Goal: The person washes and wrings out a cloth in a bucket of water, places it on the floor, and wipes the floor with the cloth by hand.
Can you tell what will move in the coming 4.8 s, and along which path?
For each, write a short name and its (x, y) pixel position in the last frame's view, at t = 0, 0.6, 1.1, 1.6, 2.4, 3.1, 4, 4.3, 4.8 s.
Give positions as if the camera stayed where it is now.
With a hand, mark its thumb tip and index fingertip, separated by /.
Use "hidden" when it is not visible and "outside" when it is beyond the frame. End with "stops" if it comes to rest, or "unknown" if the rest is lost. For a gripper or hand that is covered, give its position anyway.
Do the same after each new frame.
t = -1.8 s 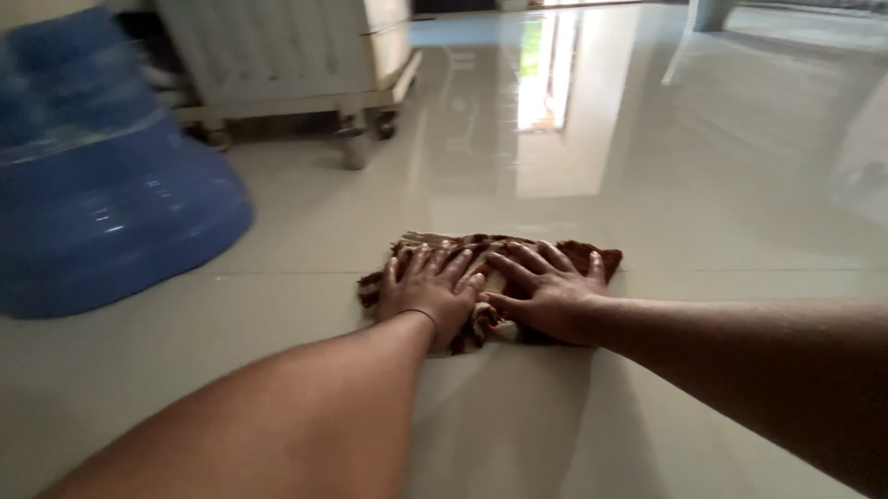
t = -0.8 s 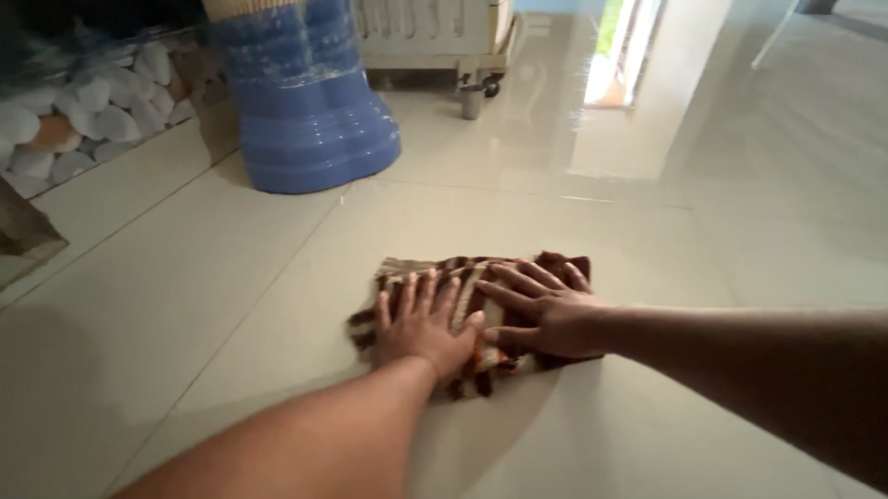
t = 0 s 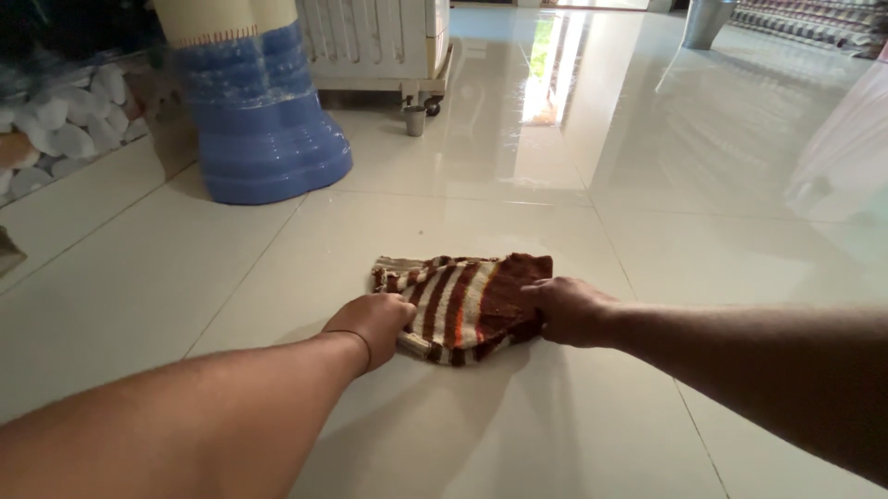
brown and beige striped cloth: (462, 308) (476, 283) (481, 318) (459, 288) (250, 264) (193, 365) (493, 289) (555, 264) (736, 280)
left hand: (382, 330)/(401, 328) (390, 263)/(394, 242) (436, 293)/(438, 268) (442, 269)/(428, 244) (230, 246)/(224, 225) (169, 352)/(158, 318) (489, 281)/(476, 253) (553, 258)/(538, 233) (735, 272)/(719, 247)
right hand: (538, 330)/(526, 314) (568, 233)/(553, 231) (494, 309)/(481, 282) (461, 279)/(458, 243) (240, 258)/(244, 226) (178, 373)/(181, 327) (496, 290)/(494, 255) (563, 265)/(557, 234) (741, 276)/(736, 248)

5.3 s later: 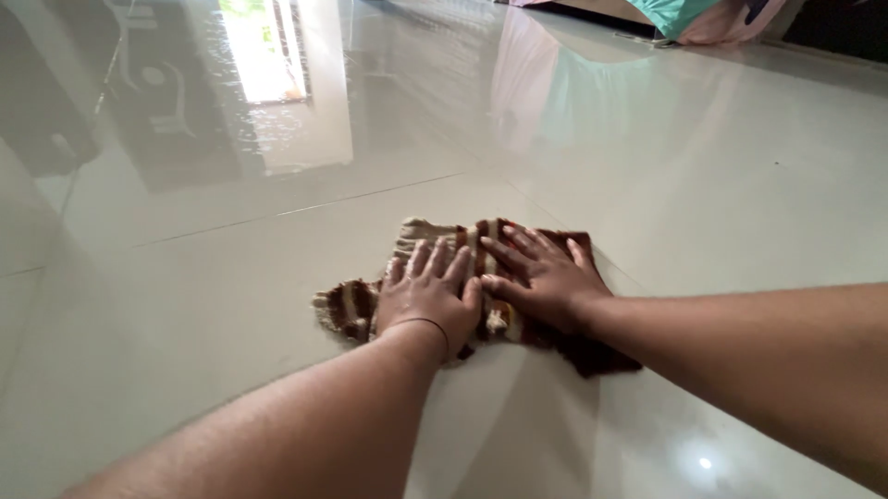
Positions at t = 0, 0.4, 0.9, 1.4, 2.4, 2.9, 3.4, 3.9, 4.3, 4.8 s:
brown and beige striped cloth: (479, 291) (392, 351) (53, 437) outside outside (544, 421) outside outside outside outside
left hand: (476, 283)/(461, 242) (372, 342)/(372, 288) (9, 432)/(39, 355) outside outside/(101, 465) (539, 422)/(514, 348) outside/(616, 456) outside outside outside
right hand: (486, 285)/(486, 238) (392, 344)/(412, 279) (34, 442)/(107, 341) outside outside/(157, 466) (550, 420)/(551, 341) outside/(656, 438) outside outside outside

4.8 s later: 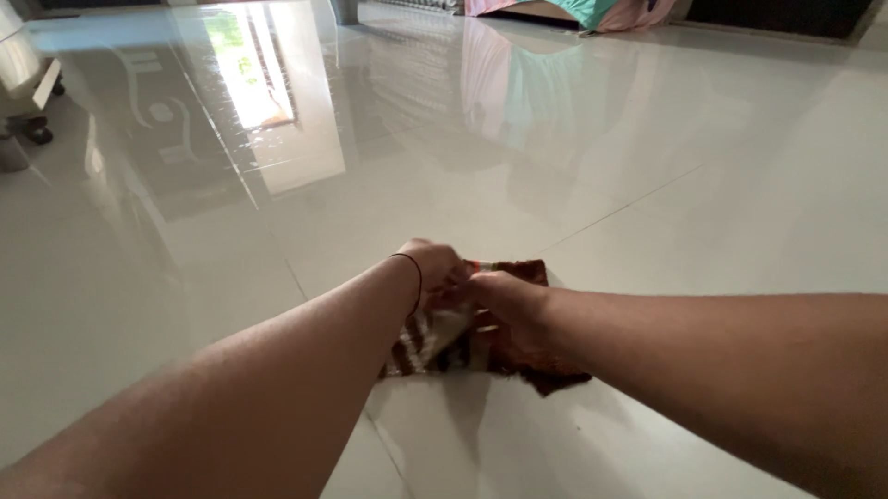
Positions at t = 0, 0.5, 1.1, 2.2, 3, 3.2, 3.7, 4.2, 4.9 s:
brown and beige striped cloth: (475, 327) (515, 319) (496, 323) (521, 267) (420, 323) (408, 326) (391, 328) (398, 327) (398, 334)
left hand: (456, 273)/(451, 273) (460, 325)/(460, 316) (441, 306)/(428, 289) (487, 191)/(490, 175) (363, 265)/(353, 272) (354, 318)/(333, 324) (318, 323)/(305, 321) (350, 315)/(363, 285) (342, 302)/(362, 271)
right hand: (448, 294)/(441, 299) (617, 284)/(655, 257) (518, 325)/(532, 297) (566, 225)/(561, 221) (459, 253)/(464, 261) (466, 329)/(452, 305) (461, 311)/(473, 312) (460, 317)/(473, 316) (466, 304)/(469, 293)

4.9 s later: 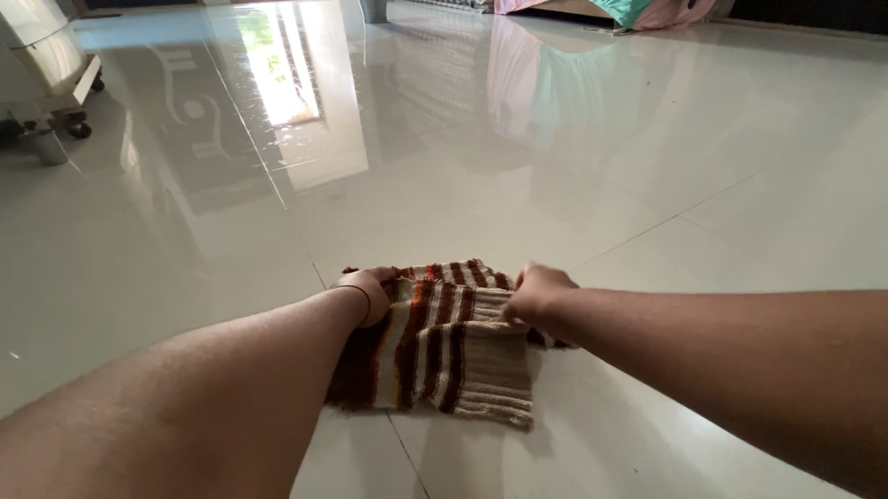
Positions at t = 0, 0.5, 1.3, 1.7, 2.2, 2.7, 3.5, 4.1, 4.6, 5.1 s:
brown and beige striped cloth: (437, 341) (427, 319) (412, 307) (425, 302) (440, 309) (444, 310) (278, 289) (330, 367) (340, 312) (39, 439)
left hand: (378, 304)/(398, 272) (366, 268)/(356, 262) (332, 365)/(345, 338) (319, 294)/(322, 298) (360, 235)/(350, 217) (434, 285)/(422, 270) (262, 275)/(240, 254) (307, 357)/(271, 331) (318, 303)/(301, 275) outside
right hand: (512, 312)/(515, 300) (506, 245)/(505, 243) (500, 332)/(500, 330) (509, 275)/(512, 287) (525, 246)/(528, 228) (460, 306)/(460, 268) (271, 284)/(272, 246) (330, 362)/(299, 318) (332, 312)/(332, 265) (58, 446)/(29, 412)

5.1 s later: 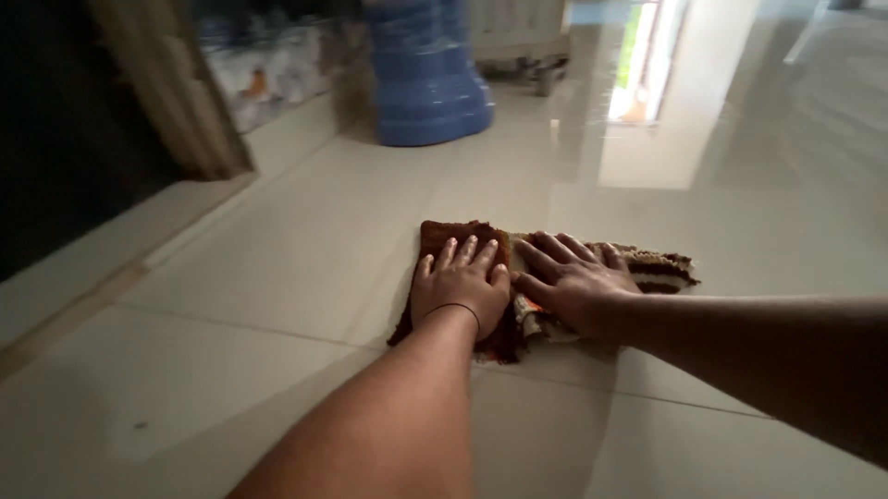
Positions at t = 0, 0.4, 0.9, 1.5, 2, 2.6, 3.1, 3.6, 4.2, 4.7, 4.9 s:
brown and beige striped cloth: (516, 291) (330, 312) (74, 478) outside outside outside outside outside outside outside outside
left hand: (497, 270)/(488, 240) (309, 293)/(303, 262) (38, 457)/(37, 400) (303, 491)/(295, 418) (603, 494)/(571, 407) outside/(878, 477) outside outside outside outside outside
right hand: (527, 304)/(513, 268) (323, 314)/(338, 266) (36, 497)/(73, 405) outside/(326, 453) outside/(642, 447) outside outside outside outside outside outside

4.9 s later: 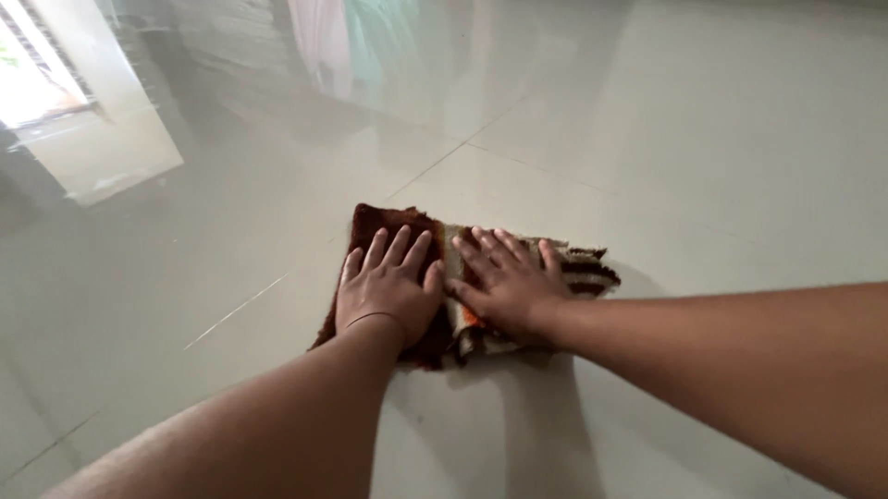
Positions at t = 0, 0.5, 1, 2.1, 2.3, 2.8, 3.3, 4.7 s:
brown and beige striped cloth: (447, 288) (393, 367) outside (584, 391) (659, 367) (646, 440) outside outside
left hand: (439, 263)/(422, 227) (381, 343)/(364, 293) (302, 483)/(280, 408) (584, 381)/(523, 320) (662, 354)/(605, 302) (650, 436)/(598, 366) outside outside
right hand: (452, 286)/(461, 235) (396, 379)/(411, 307) outside/(338, 416) (614, 405)/(567, 314) (685, 374)/(639, 298) (658, 441)/(632, 346) outside/(383, 467) outside/(97, 477)

